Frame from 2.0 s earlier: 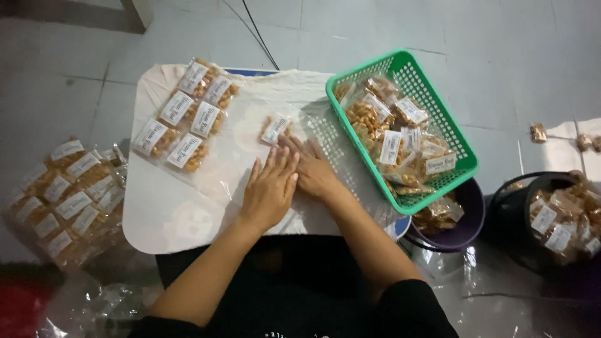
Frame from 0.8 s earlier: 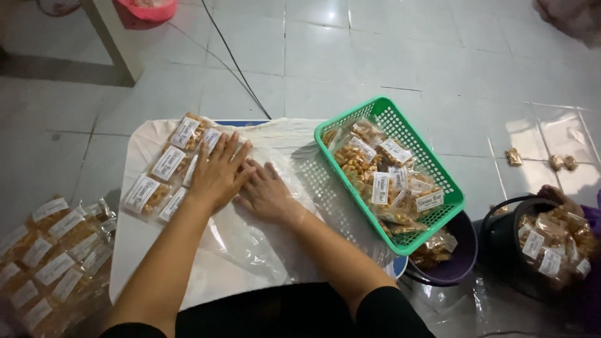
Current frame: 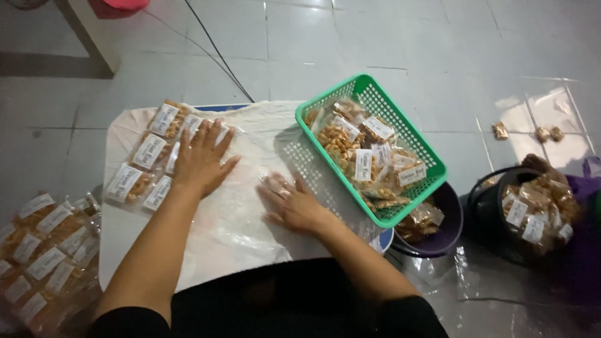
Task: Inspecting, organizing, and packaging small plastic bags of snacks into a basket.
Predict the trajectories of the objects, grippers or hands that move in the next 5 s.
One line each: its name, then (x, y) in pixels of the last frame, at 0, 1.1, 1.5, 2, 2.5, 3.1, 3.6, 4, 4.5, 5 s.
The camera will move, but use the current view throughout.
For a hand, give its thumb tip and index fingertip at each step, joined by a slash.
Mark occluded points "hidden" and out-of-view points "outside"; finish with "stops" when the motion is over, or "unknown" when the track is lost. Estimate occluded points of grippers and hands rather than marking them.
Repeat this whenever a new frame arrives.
labeled snack packet: (362, 165) (374, 159) (352, 179) (315, 211) (321, 216) (291, 218) (288, 209) (229, 190) (207, 176) hidden
left hand: (239, 158)/(231, 132) (306, 232)/(295, 200) (339, 203)/(329, 183) (310, 215)/(306, 205) (288, 231)/(271, 203) (270, 221)/(271, 198) (272, 219)/(272, 196) (276, 219)/(275, 196) (278, 217)/(277, 194) (220, 167)/(208, 146)
right hand: (267, 217)/(259, 187) (388, 159)/(393, 145) (371, 180)/(376, 164) (326, 219)/(333, 193) (332, 224)/(332, 216) (303, 222)/(302, 214) (298, 229)/(282, 222) (250, 224)/(238, 209) (225, 211)/(208, 191) (216, 217)/(210, 193)

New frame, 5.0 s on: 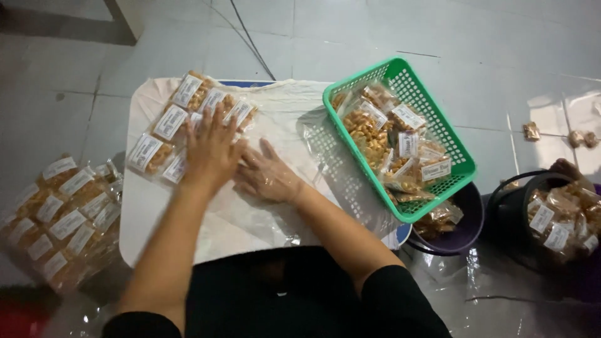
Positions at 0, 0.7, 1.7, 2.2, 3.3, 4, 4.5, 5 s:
labeled snack packet: (408, 117) (408, 117) (425, 115) (353, 167) (333, 186) (318, 195) (295, 197) (235, 190)
left hand: (245, 141)/(234, 118) (243, 145)/(240, 122) (287, 184)/(274, 153) (340, 176)/(333, 154) (309, 203)/(295, 178) (286, 198)/(287, 177) (284, 195)/(288, 171) (287, 193)/(289, 171)
right hand: (237, 191)/(232, 167) (294, 204)/(289, 179) (421, 137)/(433, 115) (354, 193)/(374, 150) (349, 196)/(367, 177) (332, 200)/(337, 190) (305, 209)/(291, 205) (281, 206)/(271, 196)

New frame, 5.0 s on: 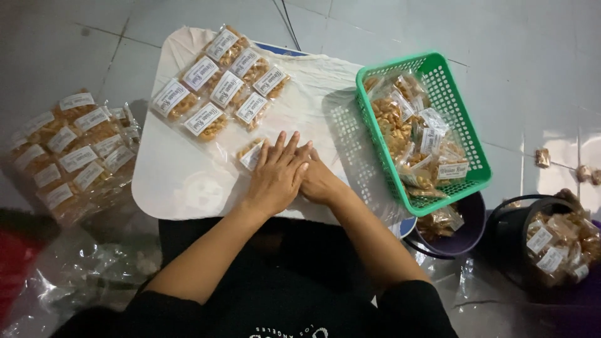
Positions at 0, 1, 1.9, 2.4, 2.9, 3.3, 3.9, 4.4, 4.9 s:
labeled snack packet: (252, 155) (228, 139) (231, 145) (230, 141) (225, 143) (231, 144) stops
left hand: (306, 165)/(312, 144) (308, 166)/(317, 142) (251, 111)/(249, 91) (240, 105)/(235, 81) (244, 106)/(238, 84) (249, 112)/(244, 86) (254, 115)/(253, 94) (253, 116)/(253, 94) (258, 122)/(253, 97)
right hand: (295, 179)/(286, 167) (259, 158)/(243, 142) (251, 166)/(240, 140) (256, 167)/(243, 148) (250, 165)/(237, 141) (271, 134)/(278, 101) (271, 145)/(264, 114) (267, 164)/(253, 139) (250, 178)/(234, 154)

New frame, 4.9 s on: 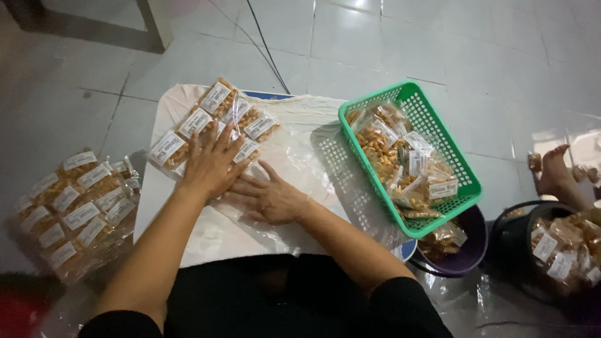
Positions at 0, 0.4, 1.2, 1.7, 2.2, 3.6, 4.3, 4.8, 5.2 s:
labeled snack packet: (418, 163) (418, 163) (418, 163) (414, 164) (414, 165) (340, 202) (340, 192) (330, 207) (331, 202)
left hand: (248, 162)/(242, 139) (253, 174)/(253, 152) (294, 204)/(286, 173) (296, 207)/(288, 177) (296, 208)/(288, 177) (348, 223)/(340, 203) (350, 212)/(328, 166) (320, 236)/(343, 182) (334, 205)/(334, 192)
right hand: (244, 217)/(227, 195) (244, 218)/(231, 195) (435, 173)/(439, 168) (427, 172)/(438, 156) (418, 161)/(422, 156) (364, 184)/(357, 177) (365, 182)/(363, 168) (338, 213)/(355, 154) (343, 200)/(360, 161)

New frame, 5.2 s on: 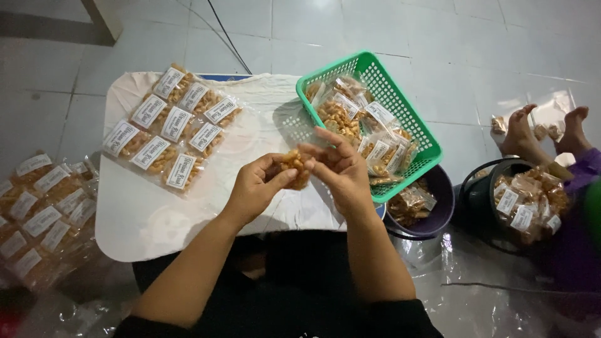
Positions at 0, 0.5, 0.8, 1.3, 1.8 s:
labeled snack packet: (294, 170) (294, 167) (293, 169) (293, 180) (283, 189)
left hand: (297, 172)/(297, 160) (294, 179)/(293, 165) (289, 178)/(288, 167) (290, 168)/(291, 164) (274, 163)/(280, 173)
right hand: (304, 166)/(317, 127) (295, 177)/(309, 135) (291, 177)/(303, 137) (296, 167)/(294, 142) (302, 176)/(289, 158)

